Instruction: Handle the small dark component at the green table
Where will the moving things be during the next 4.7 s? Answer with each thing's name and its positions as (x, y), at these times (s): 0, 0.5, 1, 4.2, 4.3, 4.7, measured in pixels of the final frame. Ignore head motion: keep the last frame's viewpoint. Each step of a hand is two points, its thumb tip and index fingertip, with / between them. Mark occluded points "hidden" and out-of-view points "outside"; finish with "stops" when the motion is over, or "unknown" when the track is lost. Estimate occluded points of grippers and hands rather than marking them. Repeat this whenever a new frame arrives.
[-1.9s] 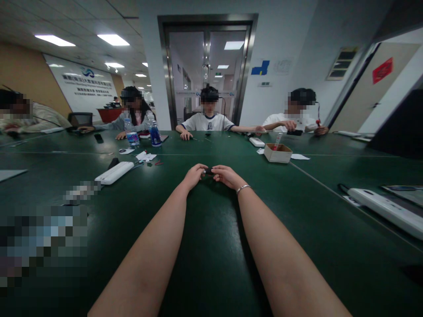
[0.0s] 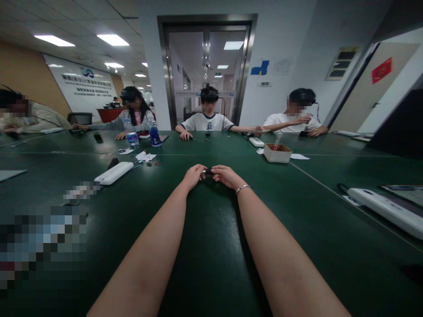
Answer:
small dark component: (208, 172) (208, 172) (208, 171) (218, 173) stops
right hand: (210, 171)/(212, 169) (210, 171)/(212, 169) (211, 171)/(212, 169) (214, 179)/(218, 176) stops

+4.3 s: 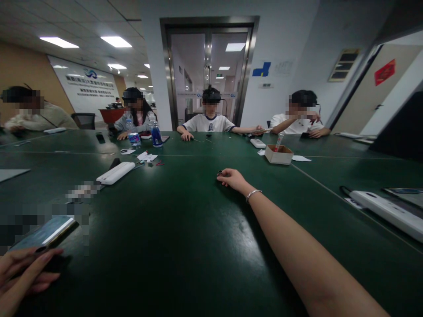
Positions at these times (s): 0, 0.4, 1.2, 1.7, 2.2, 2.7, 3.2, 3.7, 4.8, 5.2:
small dark component: (219, 175) (219, 174) (217, 174) (210, 175) stops
right hand: (216, 180)/(219, 177) (217, 179)/(218, 177) (213, 176)/(212, 175) (213, 181)/(211, 174) (214, 180)/(212, 172) stops

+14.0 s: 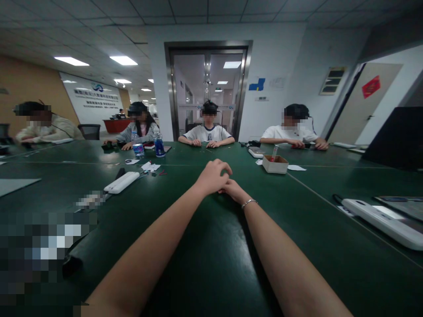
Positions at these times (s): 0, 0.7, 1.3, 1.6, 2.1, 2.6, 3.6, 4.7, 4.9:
left hand: (225, 175)/(229, 176) (213, 183)/(214, 188) (210, 182)/(211, 182) (209, 181)/(211, 181) (209, 181)/(211, 182) (209, 181)/(210, 182) (209, 179)/(210, 185) (209, 181)/(208, 180) (208, 182)/(209, 180)

